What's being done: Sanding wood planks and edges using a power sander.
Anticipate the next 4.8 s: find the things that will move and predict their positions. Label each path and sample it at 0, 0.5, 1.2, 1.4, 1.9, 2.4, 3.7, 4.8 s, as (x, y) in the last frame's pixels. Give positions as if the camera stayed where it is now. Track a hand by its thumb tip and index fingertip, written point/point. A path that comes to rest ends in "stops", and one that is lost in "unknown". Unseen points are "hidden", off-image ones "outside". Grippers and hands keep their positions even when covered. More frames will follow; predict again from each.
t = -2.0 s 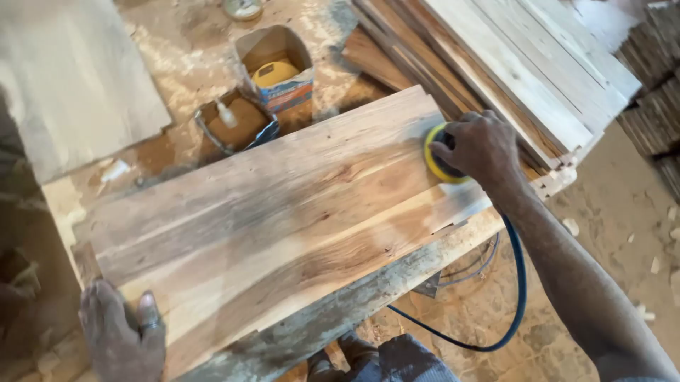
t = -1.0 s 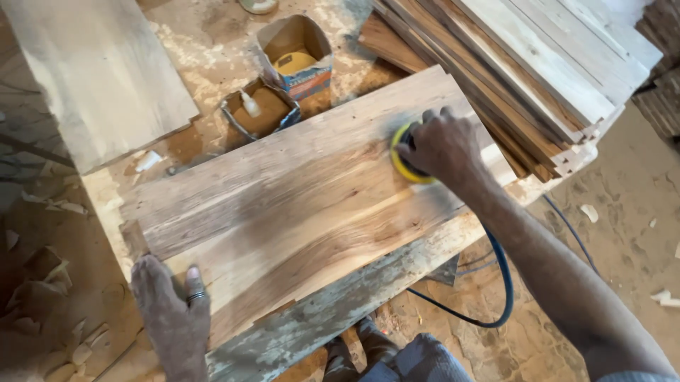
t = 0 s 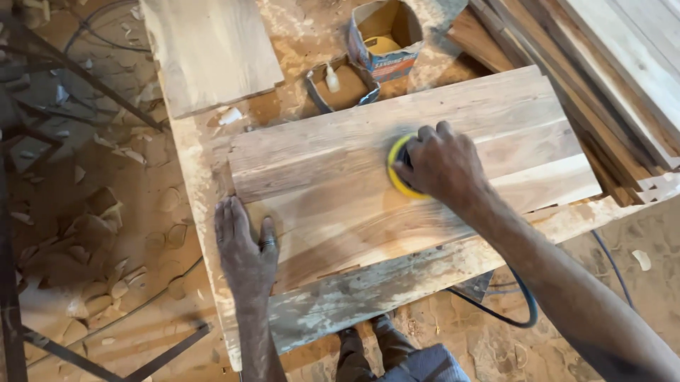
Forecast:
black power sander with yellow pad: (412, 166) (369, 175) (300, 159) (284, 191) (243, 228) (241, 203) (447, 174) (581, 200)
left hand: (265, 217)/(232, 197) (265, 229)/(240, 209) (243, 256)/(241, 239) (235, 255)/(239, 238) (229, 180)/(226, 166) (236, 142)/(248, 144) (486, 111)/(478, 112) (642, 141)/(633, 143)
right hand: (393, 165)/(418, 150) (348, 181)/(375, 159) (277, 166)/(311, 143) (264, 199)/(292, 175) (237, 198)/(230, 169) (206, 186)/(210, 175) (428, 159)/(426, 140) (557, 183)/(569, 164)

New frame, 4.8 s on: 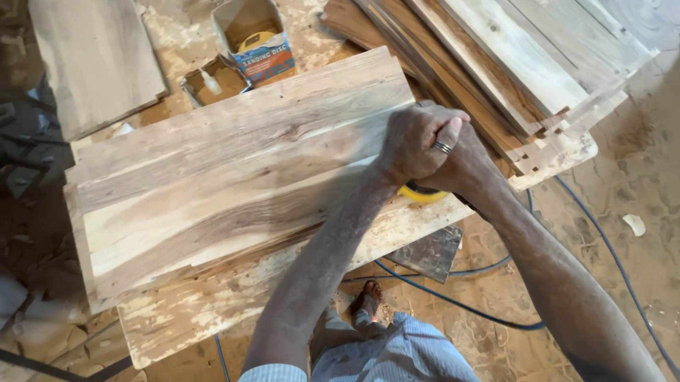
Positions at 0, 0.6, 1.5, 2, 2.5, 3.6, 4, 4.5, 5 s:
black power sander with yellow pad: (424, 184) (315, 191) (149, 258) (82, 294) (140, 282) (374, 212) (449, 190) (343, 207) (196, 249)
left hand: (457, 118)/(463, 119) (320, 121)/(322, 124) (91, 203)/(112, 196) outside/(29, 233) (69, 240)/(89, 223) (320, 163)/(333, 154) (476, 128)/(480, 124) (331, 144)/(334, 138) (146, 193)/(157, 183)
right hand: (409, 168)/(415, 147) (296, 184)/(299, 165) (134, 246)/(120, 232) (73, 283)/(49, 276) (144, 267)/(130, 255) (321, 197)/(320, 195) (434, 172)/(442, 160) (339, 186)/(342, 173) (206, 235)/(199, 219)

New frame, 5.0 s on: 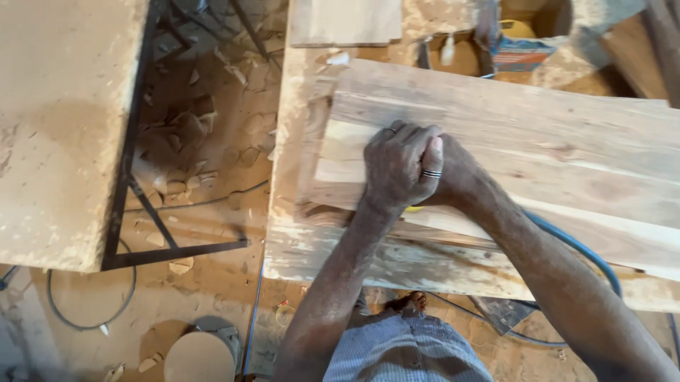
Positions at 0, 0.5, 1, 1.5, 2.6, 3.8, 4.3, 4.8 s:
black power sander with yellow pad: (414, 205) (310, 188) (422, 214) (644, 261) (397, 97) (652, 233) (647, 247) outside
wide wooden panel with light and dark stripes: (510, 168) (510, 168) (510, 168) (510, 168) (510, 168) (510, 168) (510, 168) (505, 187)
left hand: (437, 138)/(439, 132) (287, 127)/(300, 122) (447, 163)/(464, 157) outside (375, 207)/(355, 171) (505, 105)/(478, 90) (543, 190)/(539, 130) (484, 243)/(492, 204)
right hand: (402, 192)/(408, 176) (278, 185)/(274, 177) (404, 191)/(405, 183) (633, 237)/(657, 227) (375, 88)/(383, 75) (626, 220)/(659, 208) (622, 254)/(652, 235) outside

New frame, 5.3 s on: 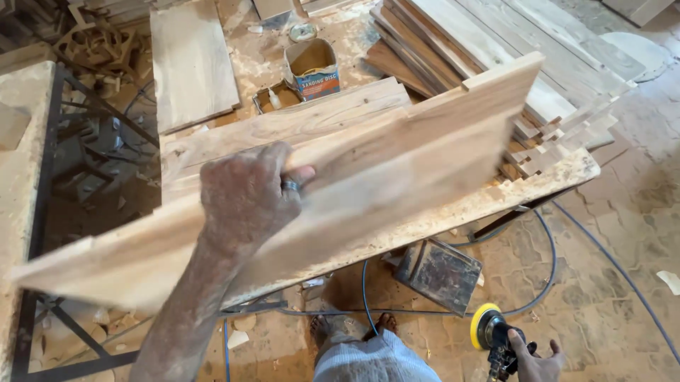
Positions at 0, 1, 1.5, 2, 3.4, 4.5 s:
black power sander with yellow pad: (494, 330) (479, 264) (473, 144) (454, 148) (433, 176) (267, 214)
wide wooden panel with light and dark stripes: (324, 196) (317, 211) (298, 210) (285, 206) (320, 216) (291, 211)
left hand: (315, 162)/(287, 165) (339, 192)/(321, 187) (338, 201)/(318, 191) (339, 199)/(319, 193) (281, 219)/(262, 204) (254, 226)/(237, 224)
right hand: (514, 333)/(551, 345) (494, 256)/(529, 232) (472, 141)/(483, 118) (452, 152)/(464, 129) (432, 185)/(449, 141) (263, 225)/(270, 194)

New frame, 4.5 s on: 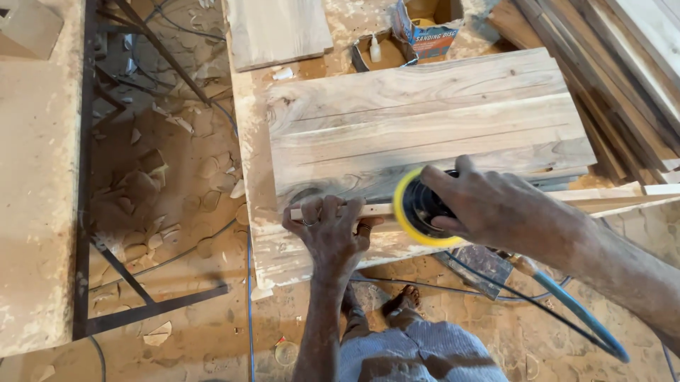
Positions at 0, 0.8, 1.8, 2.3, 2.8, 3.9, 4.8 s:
black power sander with yellow pad: (428, 206) (441, 212) (600, 192) (591, 202) (423, 209) (427, 195) (308, 227)
wide wooden panel with light and dark stripes: (499, 212) (516, 211) (448, 226) (445, 226) (503, 213) (492, 218) (472, 228)
left hand: (381, 213)/(359, 208) (378, 214)/(355, 213) (371, 222)/(360, 224) (383, 229)/(357, 221) (371, 217)/(337, 211) (355, 225)/(315, 195) (340, 233)/(315, 213)
right hand: (430, 221)/(425, 179) (429, 233)/(429, 193) (594, 189)/(620, 171) (585, 198)/(599, 174) (414, 219)/(416, 180) (431, 217)/(450, 150) (316, 245)/(306, 201)

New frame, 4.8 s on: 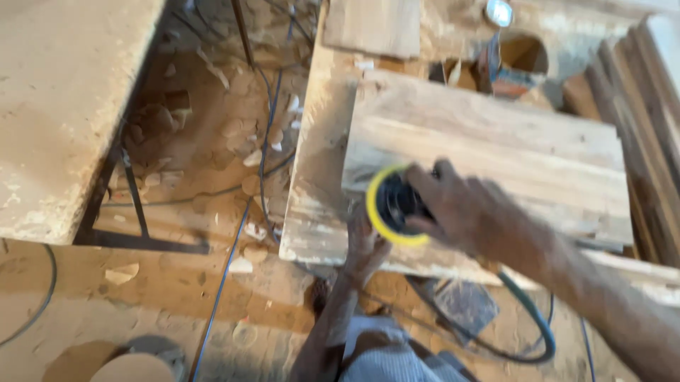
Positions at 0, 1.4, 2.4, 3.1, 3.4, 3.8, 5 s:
black power sander with yellow pad: (403, 203) (422, 220) outside (528, 334) (544, 338) (526, 332) (622, 350)
wide wooden panel with light and dark stripes: (542, 258) (548, 267) (519, 258) (515, 271) (538, 280) (541, 276) (551, 272)
left hand: (401, 224)/(385, 198) (379, 229)/(379, 220) (525, 269)/(508, 242) (542, 320)/(557, 304) (557, 311)/(561, 297) (563, 319)/(562, 303) (571, 310)/(571, 291)
right hand: (408, 222)/(406, 180) (427, 251)/(418, 222) outside (540, 331)/(531, 327) (549, 348)/(549, 328) (536, 342)/(525, 321) (626, 369)/(627, 332)

